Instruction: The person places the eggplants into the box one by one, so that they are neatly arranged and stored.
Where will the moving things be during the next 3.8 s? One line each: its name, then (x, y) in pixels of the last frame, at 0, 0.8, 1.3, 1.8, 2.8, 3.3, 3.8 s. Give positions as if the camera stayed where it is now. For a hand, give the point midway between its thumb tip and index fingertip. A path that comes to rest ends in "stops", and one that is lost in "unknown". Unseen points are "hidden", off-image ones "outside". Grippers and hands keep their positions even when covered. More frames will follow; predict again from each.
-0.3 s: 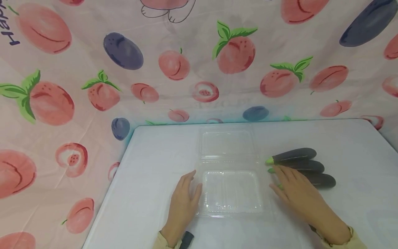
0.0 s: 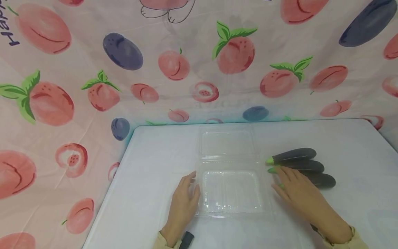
dark purple eggplant with green stem: (310, 181) (310, 181) (309, 180) (308, 180) (307, 179) (306, 177) (300, 174)
right hand: (274, 177) (280, 182) (285, 186) (283, 186) (280, 181) (278, 179) (274, 178)

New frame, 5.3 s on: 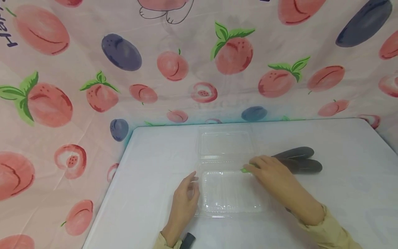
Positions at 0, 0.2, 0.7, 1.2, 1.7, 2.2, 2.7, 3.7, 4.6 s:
dark purple eggplant with green stem: (275, 165) (271, 165) (263, 165) (255, 165) (249, 166) (243, 167) (237, 170) (233, 172) (233, 174)
right hand: (251, 170) (249, 170) (243, 170) (236, 170) (230, 173) (223, 175) (219, 176) (216, 178) (215, 179)

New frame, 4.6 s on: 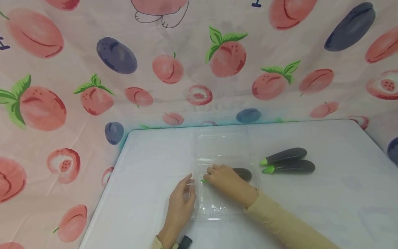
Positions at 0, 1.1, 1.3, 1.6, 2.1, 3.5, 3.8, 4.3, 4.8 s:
right hand: (211, 180) (211, 180) (211, 180) (212, 179) (218, 175) (238, 167) (243, 166) (250, 166) (255, 165)

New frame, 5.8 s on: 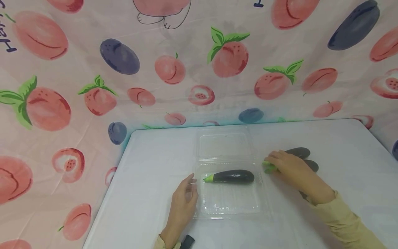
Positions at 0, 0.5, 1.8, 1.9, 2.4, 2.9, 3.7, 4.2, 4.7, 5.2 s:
dark purple eggplant with green stem: (294, 166) (294, 166) (293, 166) (293, 166) (294, 166) (294, 167) (291, 165) (293, 164) (289, 164) (279, 164)
right hand: (269, 166) (274, 167) (278, 168) (278, 168) (278, 168) (276, 167) (276, 165) (278, 164) (273, 163) (264, 163)

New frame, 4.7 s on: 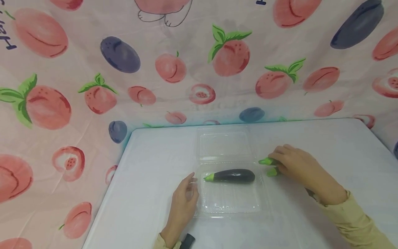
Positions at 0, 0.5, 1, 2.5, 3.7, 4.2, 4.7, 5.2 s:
dark purple eggplant with green stem: (290, 163) (280, 164) (272, 166) (245, 174) (237, 179) (236, 181) (235, 185) (235, 186)
right hand: (274, 163) (265, 163) (256, 165) (232, 172) (222, 180) (221, 183) (219, 186) (219, 187)

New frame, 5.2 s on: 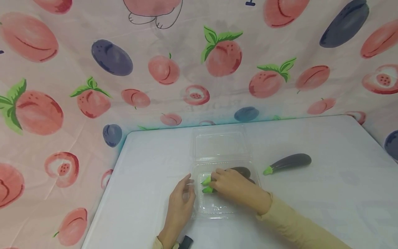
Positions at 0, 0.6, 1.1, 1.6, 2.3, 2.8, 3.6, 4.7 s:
right hand: (216, 187) (216, 187) (217, 189) (216, 186) (223, 181) (230, 176) (241, 170) (259, 163)

